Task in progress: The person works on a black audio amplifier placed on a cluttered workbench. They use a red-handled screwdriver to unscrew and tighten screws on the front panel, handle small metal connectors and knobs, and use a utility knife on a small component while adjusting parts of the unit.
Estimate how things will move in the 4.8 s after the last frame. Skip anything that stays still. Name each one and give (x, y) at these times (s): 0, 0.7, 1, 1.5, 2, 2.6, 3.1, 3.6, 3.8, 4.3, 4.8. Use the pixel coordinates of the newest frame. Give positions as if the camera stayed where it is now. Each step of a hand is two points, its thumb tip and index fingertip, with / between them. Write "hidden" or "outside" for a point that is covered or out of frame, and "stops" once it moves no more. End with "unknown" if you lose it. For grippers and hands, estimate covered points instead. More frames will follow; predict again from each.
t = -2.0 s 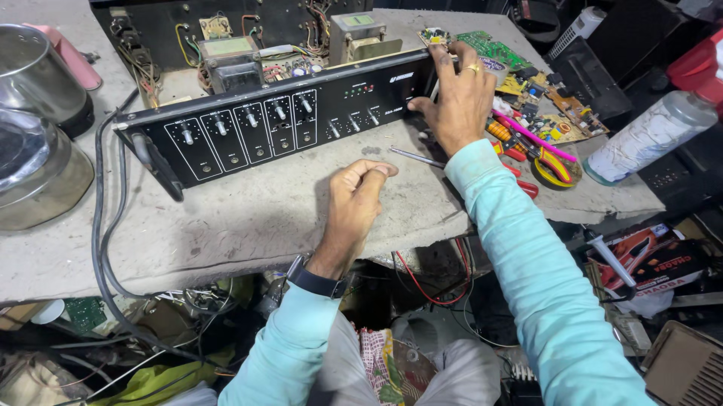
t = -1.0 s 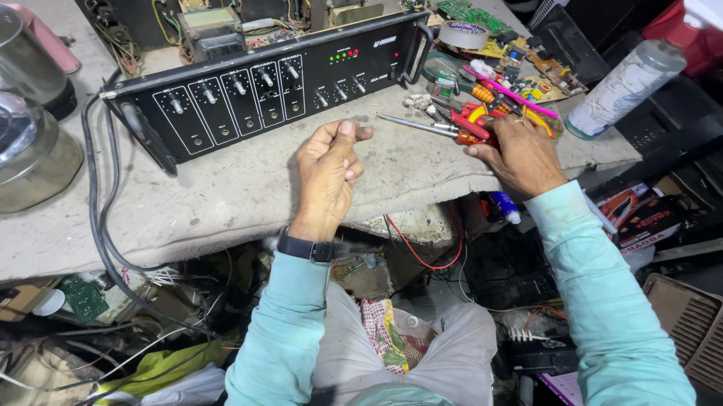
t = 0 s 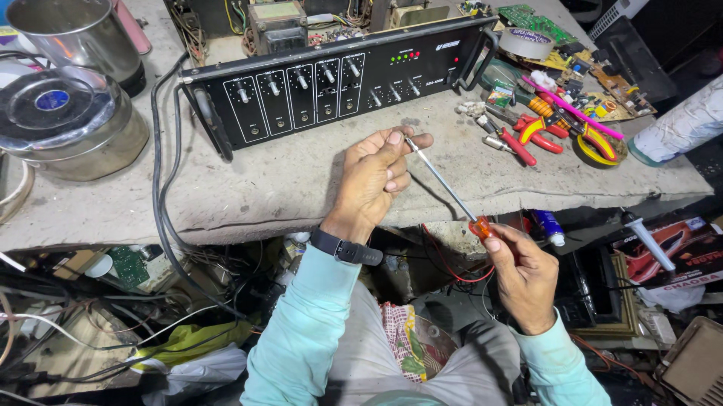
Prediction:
red-handled screwdriver: (470, 217) (390, 238) (312, 251) (298, 247) (287, 242) (287, 235) (283, 229) (265, 234) (267, 225) (267, 226) (256, 227)
left hand: (397, 135)/(411, 136) (333, 145)/(350, 143) (281, 180)/(294, 173) (239, 124)/(172, 94) (236, 112)/(192, 111) (241, 105)/(200, 105) (239, 105)/(200, 109) (230, 195)/(227, 211) (249, 188)/(250, 207) (258, 177)/(228, 184) (251, 177)/(221, 185)
right hand: (493, 239)/(493, 224) (412, 265)/(395, 239) (331, 288)/(326, 246) (313, 284)/(307, 246) (302, 279)/(294, 239) (301, 268)/(295, 230) (295, 261)/(296, 233) (285, 240)/(259, 263) (280, 224)/(256, 250) (287, 240)/(272, 254) (270, 230)/(256, 242)

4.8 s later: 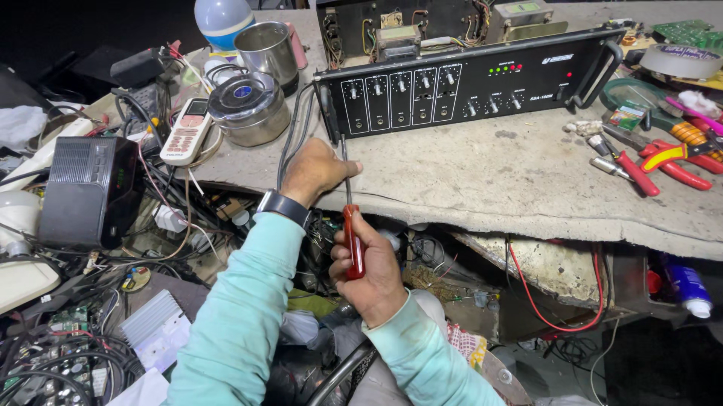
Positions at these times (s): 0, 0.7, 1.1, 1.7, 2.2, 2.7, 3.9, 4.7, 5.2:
red-handled screwdriver: (350, 208) (345, 209) (344, 210) (347, 211) (345, 208) (349, 207) (353, 210) (343, 216) (349, 223)
left hand: (357, 166)/(333, 170) (356, 165)/(344, 171) (350, 164)/(342, 170) (352, 164)/(335, 171) (352, 162)/(338, 174) (355, 161)/(343, 170) (355, 150)/(339, 164) (347, 148)/(325, 161) (343, 135)/(333, 146)
right hand: (360, 211)/(347, 218) (372, 214)/(336, 227) (363, 210)/(325, 223) (361, 222)/(344, 229) (357, 216)/(332, 225) (351, 208)/(335, 219) (366, 221)/(344, 227) (350, 228)/(337, 237) (362, 225)/(341, 237)

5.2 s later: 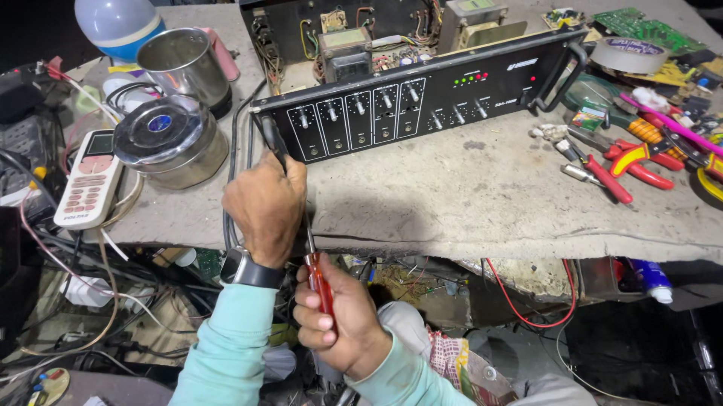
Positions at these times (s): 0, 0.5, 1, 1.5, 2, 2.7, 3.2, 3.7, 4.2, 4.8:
red-handled screwdriver: (313, 255) (324, 251) (473, 246) (493, 256) (464, 256) (376, 239) (338, 212) (341, 200) (312, 206) (321, 202)
left hand: (291, 156)/(281, 168) (278, 159)/(279, 164) (404, 147)/(409, 129) (416, 148)/(423, 143) (406, 148)/(425, 155) (325, 132)/(346, 126) (293, 123)/(311, 114) (296, 121)/(316, 113) (305, 127)/(319, 128) (313, 123)/(331, 134)
right hand: (327, 254)/(305, 274) (342, 251)/(323, 275) (482, 260)/(460, 270) (497, 283)/(482, 285) (476, 281)/(458, 272) (396, 277)/(386, 250) (358, 246)/(354, 221) (363, 229)/(353, 213) (353, 210)/(308, 222) (345, 204)/(323, 213)

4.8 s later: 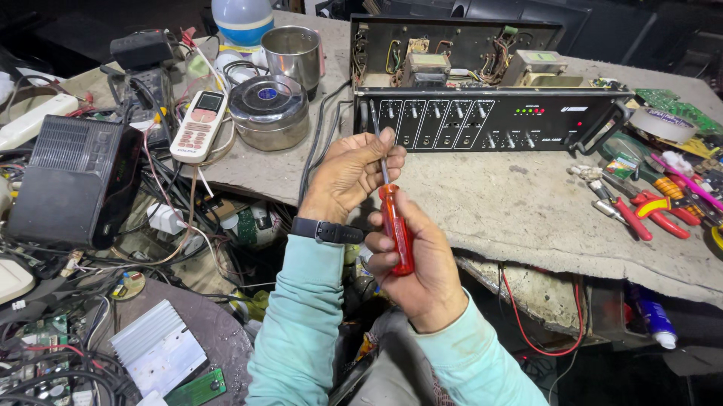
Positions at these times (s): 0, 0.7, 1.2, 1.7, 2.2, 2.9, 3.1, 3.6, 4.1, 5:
red-handled screwdriver: (387, 189) (384, 186) (374, 187) (375, 186) (376, 187) (371, 187) (370, 193) (372, 207) (377, 196) outside
left hand: (388, 127)/(397, 141) (382, 128)/(390, 140) (378, 123)/(377, 143) (366, 128)/(381, 147) (368, 141)/(383, 147) (347, 108)/(357, 120) (349, 121)/(363, 133) (349, 131)/(358, 155) (344, 120)/(357, 131) (351, 121)/(348, 121)
right hand: (408, 195)/(387, 198) (409, 191)/(368, 199) (393, 195)/(372, 200) (392, 185)/(365, 194) (387, 186)/(366, 191) (385, 187)/(360, 199) (385, 195)/(358, 206) (391, 205)/(365, 223) (392, 191)/(372, 215) outside

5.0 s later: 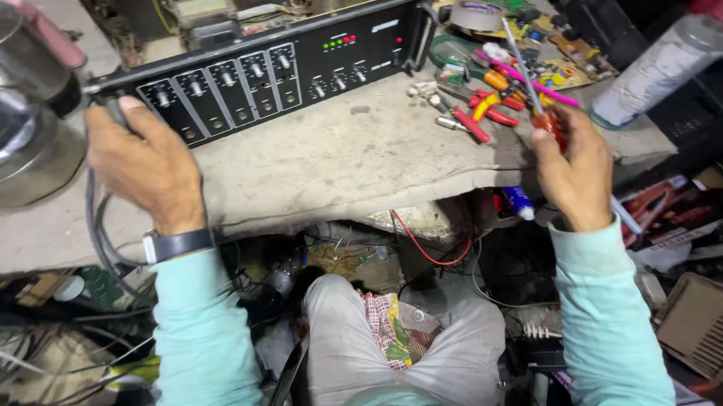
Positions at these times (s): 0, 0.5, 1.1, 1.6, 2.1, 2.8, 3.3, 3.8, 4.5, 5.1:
red-handled screwdriver: (538, 111) (499, 68) (493, 78) stops
crumpled white tissue wad: (423, 89) (423, 89) (423, 89) (423, 89) (423, 89) (423, 89) (423, 89) (416, 89) (408, 90) (344, 101)
left hand: (126, 111)/(124, 111) (92, 130)/(118, 130) (108, 134)/(123, 135) (115, 138)/(131, 134) (119, 135)/(137, 134) (121, 135)/(142, 133) (103, 160)/(128, 159) (100, 161)/(92, 151) (379, 142)/(376, 154) (271, 134)/(265, 108)
right hand: (544, 138)/(553, 115) (481, 65)/(496, 62) (359, 75)/(366, 88) (362, 78)/(376, 85) (348, 82)/(366, 90) (304, 112)/(332, 112) (361, 106)/(382, 115) (411, 87)/(412, 79) (418, 68)/(414, 78) (340, 102)/(336, 91)

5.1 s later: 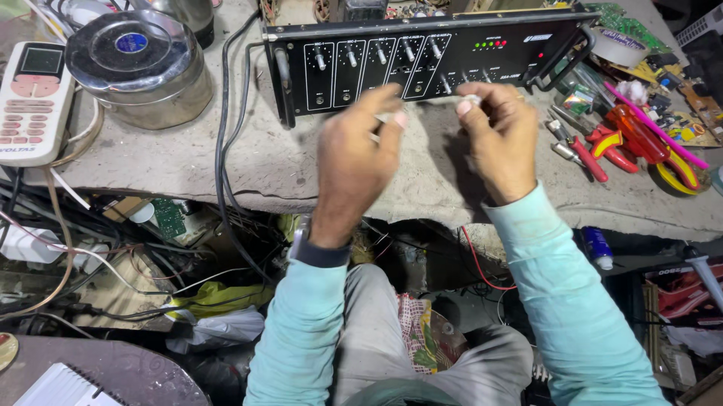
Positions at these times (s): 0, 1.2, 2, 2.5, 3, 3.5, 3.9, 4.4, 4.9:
crumpled white tissue wad: (468, 103) (509, 154) stops
thin metal utility knife blade: hidden hidden hidden hidden hidden (422, 120) (412, 109) stops
left hand: (394, 119)/(393, 92) (281, 99)/(283, 97) (283, 103)/(283, 97) (281, 117)/(282, 122) (395, 111)/(398, 123) (392, 116)/(390, 108) (395, 116)/(398, 111) (395, 119)/(395, 103) (391, 122)/(398, 102)
right hand: (463, 102)/(461, 90) (413, 117)/(411, 96) (382, 108)/(409, 95) (619, 135)/(629, 134) (586, 154)/(608, 141) (447, 170)/(441, 131) (437, 162)/(424, 122) (423, 146)/(421, 114) (421, 140)/(428, 128)

